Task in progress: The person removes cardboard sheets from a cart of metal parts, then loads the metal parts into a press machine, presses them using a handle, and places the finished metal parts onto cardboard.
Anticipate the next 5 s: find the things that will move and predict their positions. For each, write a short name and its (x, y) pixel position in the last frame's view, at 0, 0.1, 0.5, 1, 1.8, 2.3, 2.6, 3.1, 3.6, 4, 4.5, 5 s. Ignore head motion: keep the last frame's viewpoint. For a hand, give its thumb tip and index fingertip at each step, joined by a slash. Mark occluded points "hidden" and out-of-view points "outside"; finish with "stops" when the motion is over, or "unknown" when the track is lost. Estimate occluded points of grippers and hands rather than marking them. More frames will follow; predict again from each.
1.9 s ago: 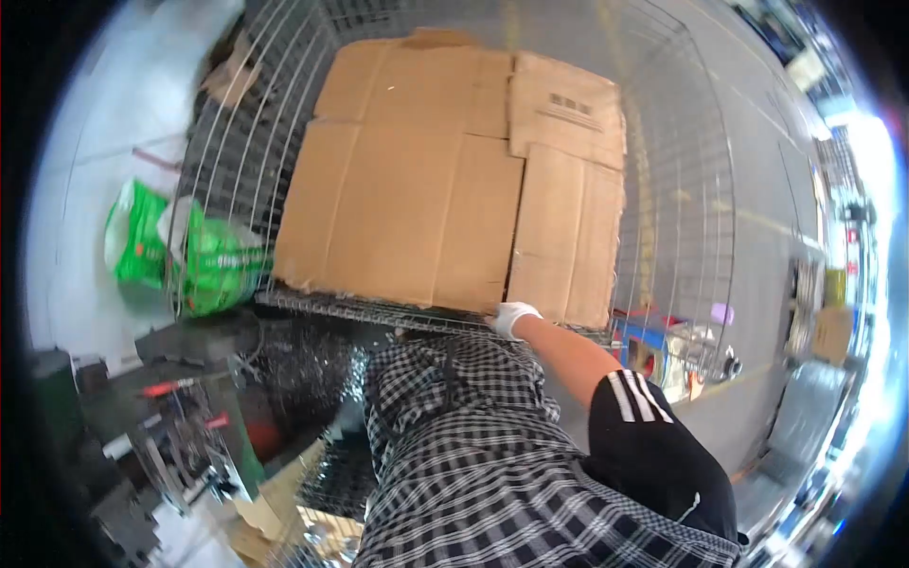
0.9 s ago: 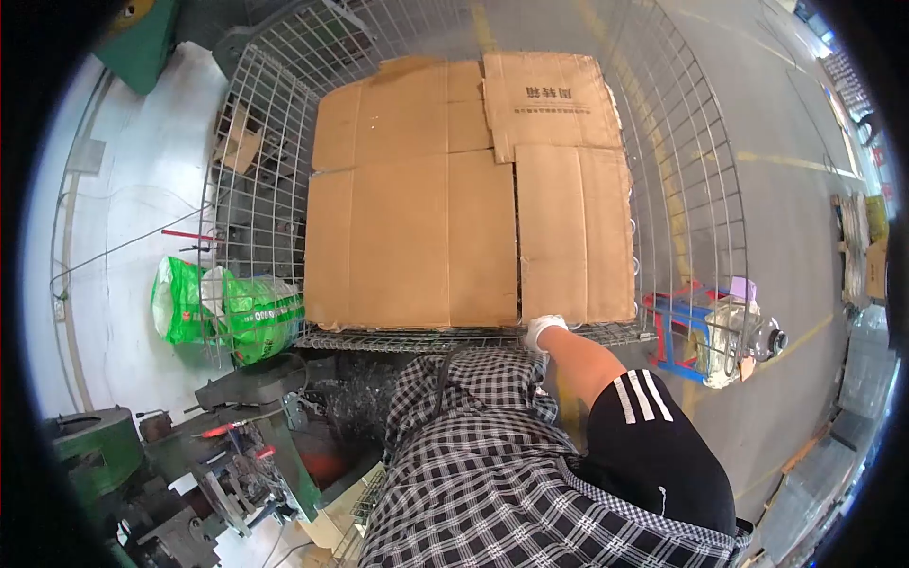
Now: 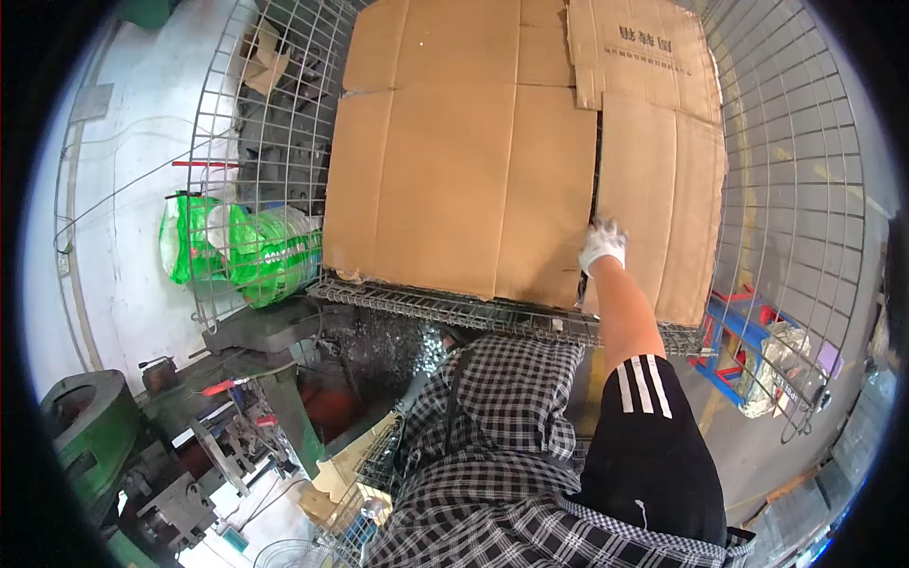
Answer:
blue perforated plastic stool: hidden hidden hidden hidden (460, 514) (485, 490) (493, 492) (484, 519) (492, 516) (507, 513) (528, 522) (528, 522)
left hand: (386, 493)/(389, 496) (385, 492)/(389, 496) (385, 501)/(390, 504) (394, 502)/(404, 502) (434, 517)/(449, 513) (495, 494)/(515, 485) (487, 500)/(506, 491) (452, 531)/(465, 521) (463, 535)/(479, 522) (488, 539)/(506, 527) (513, 565)/(522, 556) outside/(515, 562)
right hand: (582, 251)/(587, 225) (592, 253)/(601, 228) (549, 274)/(556, 250) (530, 348)/(549, 331) (419, 356)/(431, 334) (304, 383)/(310, 367) (257, 422)/(260, 398) (299, 512)/(298, 502) (317, 502)/(316, 494) (331, 512)/(330, 502) (372, 565)/(367, 555) outside/(376, 567)

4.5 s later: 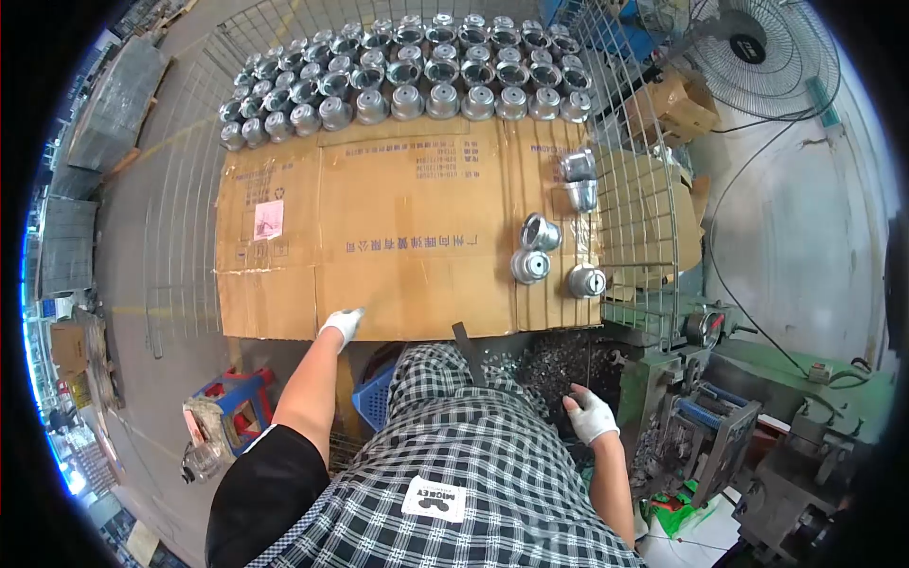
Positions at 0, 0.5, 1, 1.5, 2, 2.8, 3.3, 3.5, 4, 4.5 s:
bunch of metal cups: (540, 77) (540, 77) (540, 77) (545, 74) (541, 83) (541, 80) (538, 79) (543, 99) (524, 140) (490, 91)
left hand: (363, 309)/(360, 320) (368, 257)/(363, 264) (456, 116)/(430, 96) (539, 63)/(537, 38) (536, 67)/(530, 44) (536, 65)/(529, 43) (534, 81)/(526, 69) (533, 110)/(528, 96) (512, 167)/(506, 156) (429, 65)/(408, 43)
right hand: (566, 403)/(575, 388) (566, 348)/(577, 330) (572, 141)/(577, 120) (576, 61)/(560, 44) (567, 67)/(563, 60) (567, 69)/(557, 56) (572, 85)/(563, 77) (573, 112)/(569, 105) (546, 172)/(540, 165) (498, 82)/(495, 58)

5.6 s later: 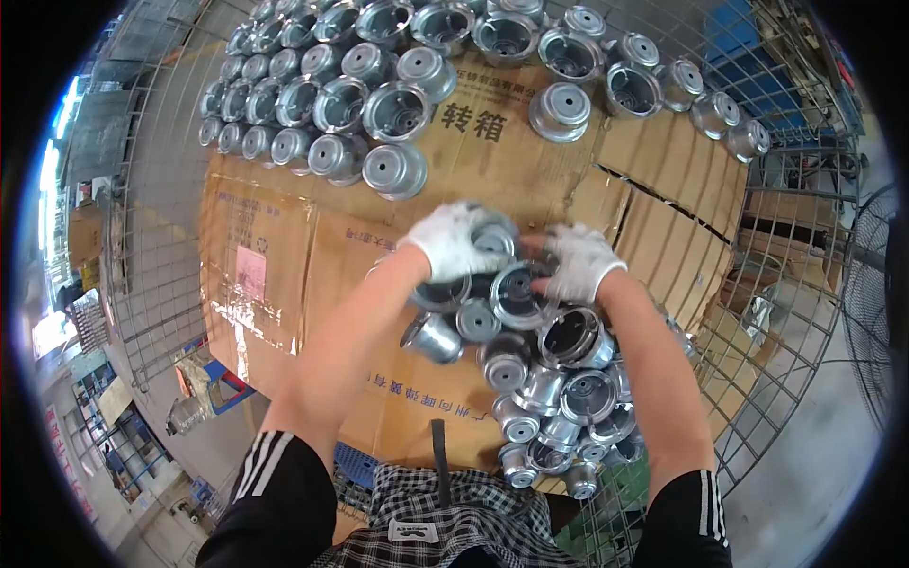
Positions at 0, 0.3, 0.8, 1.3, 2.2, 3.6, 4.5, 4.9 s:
bunch of metal cups: (497, 270) (478, 318) (465, 383) stops
bunch of metal cups: (668, 88) (668, 88) (668, 88) (677, 93) (644, 108) (568, 335) (555, 374) (555, 374)
shiny metal cup: hidden hidden hidden hidden hidden (400, 315) (385, 290) (412, 336)
shiny metal cup: hidden hidden hidden hidden hidden hidden (641, 228) (595, 228)
left hand: (507, 266)/(494, 216) (468, 324)/(459, 279) (535, 194)/(510, 110) (681, 94)/(663, 43) (636, 39)/(621, 21) (573, 342)/(559, 300) (406, 308)/(378, 271) (425, 351)/(411, 319)
right hand: (540, 285)/(531, 238) (517, 345)/(514, 312) (658, 194)/(678, 158) (725, 122)/(747, 109) (702, 73)/(675, 66) (586, 340)/(585, 299) (633, 210)/(659, 179) (602, 202)/(605, 195)

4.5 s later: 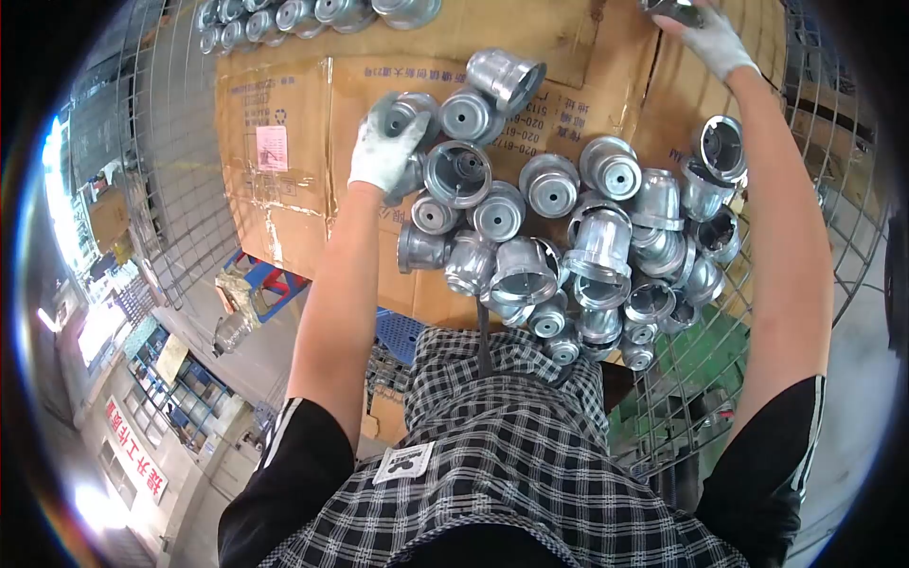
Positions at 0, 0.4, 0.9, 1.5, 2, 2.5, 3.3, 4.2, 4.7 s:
cardboard sheet with black characters: (497, 21) (497, 21) (497, 21) (497, 21) (497, 21) (497, 21) (497, 21) outside outside
shiny metal cup: (406, 119) (439, 165) (447, 191) stops
shiny metal cup: (673, 10) (621, 5) (587, 158) (683, 170) (683, 170) (683, 170) (683, 170) hidden hidden
left hand: (428, 126)/(395, 97) (453, 172)/(435, 142) (465, 207)/(447, 166) (359, 284)/(340, 260) (389, 356)/(381, 344) (339, 316)/(350, 309) (322, 91)/(359, 87) (357, 28)/(374, 37) (346, 24)/(370, 33)
right hand: (668, 20)/outside (631, 10)/(635, 8) (573, 160)/(583, 112) (686, 352)/(715, 329) (615, 389)/(642, 365) (583, 379)/(614, 353) (637, 126)/(687, 90) (581, 16)/(619, 24) (579, 13)/(627, 41)

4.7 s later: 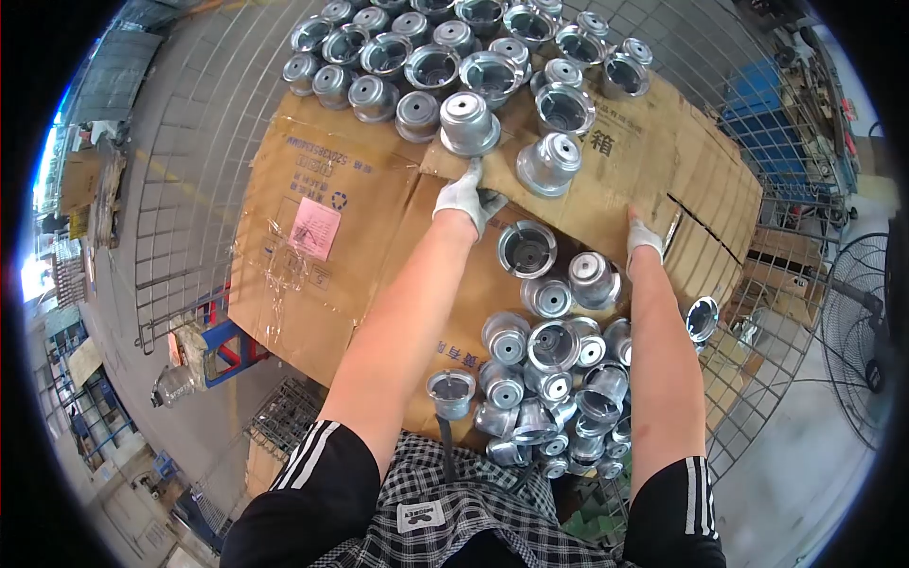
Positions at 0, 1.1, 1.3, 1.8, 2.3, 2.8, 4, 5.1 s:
cardboard sheet with black characters: (599, 145) (544, 413) (529, 466) (605, 553) (831, 453) (823, 209) (745, 144) (745, 144)
bunch of metal cups: hidden hidden hidden (380, 226) (380, 226) (380, 226) (380, 226) (432, 339)
left hand: (476, 156)/(485, 172) (403, 446)/(411, 446) (391, 494)/(401, 489) outside/(421, 560) (402, 499)/(417, 486) (327, 446)/(327, 440) (333, 212)/(298, 195) (423, 355)/(407, 338)
right hand: (630, 209)/(649, 232) (614, 488)/(622, 475) (614, 540)/(622, 525) outside unknown

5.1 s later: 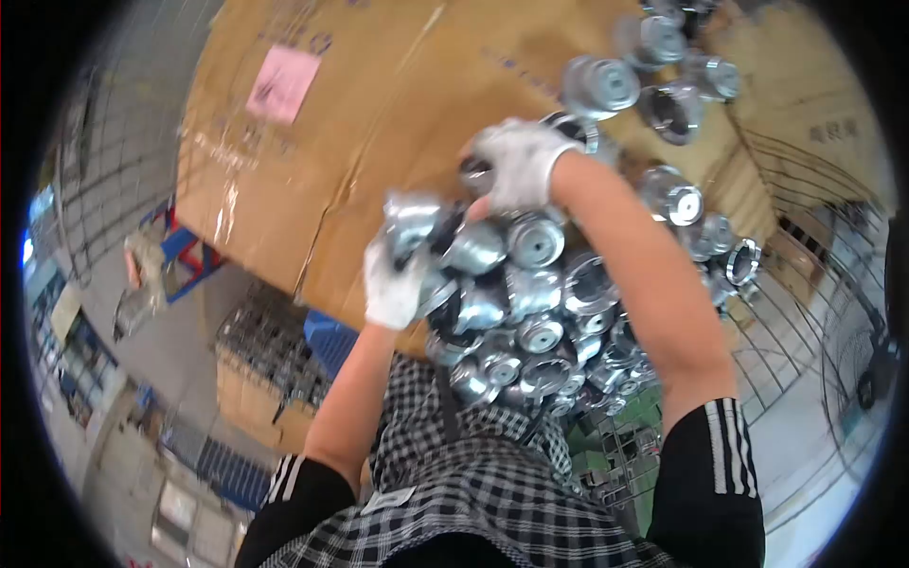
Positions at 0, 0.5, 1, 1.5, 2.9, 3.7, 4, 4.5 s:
blue perforated plastic stool: (330, 341) (330, 341) (330, 341) (330, 341) (330, 341) (330, 341) (330, 341) (374, 360)
bunch of metal cups: (433, 230) (490, 218) (490, 218) (490, 218) hidden hidden hidden hidden
shiny metal cup: (646, 40) (646, 40) (674, 58) (637, 105) (572, 305) (605, 330) stops
pair of metal cups: (689, 97) (685, 104) (691, 114) (685, 107) (650, 302) (657, 306) stops
left hand: (417, 251)/(396, 227) (552, 113)/(501, 75) (678, 68)/(674, 29) (647, 102)/(616, 70) (582, 374)/(594, 302) (514, 359)/(527, 304) (442, 400)/(444, 375) (405, 393)/(386, 363)
right hand: (481, 207)/(474, 152) (682, 116)/(700, 50) (701, 122)/(721, 95) (709, 111)/(715, 93) (616, 409)/(659, 366) (531, 498)/(558, 483) (504, 494)/(515, 486) (449, 491)/(449, 487)

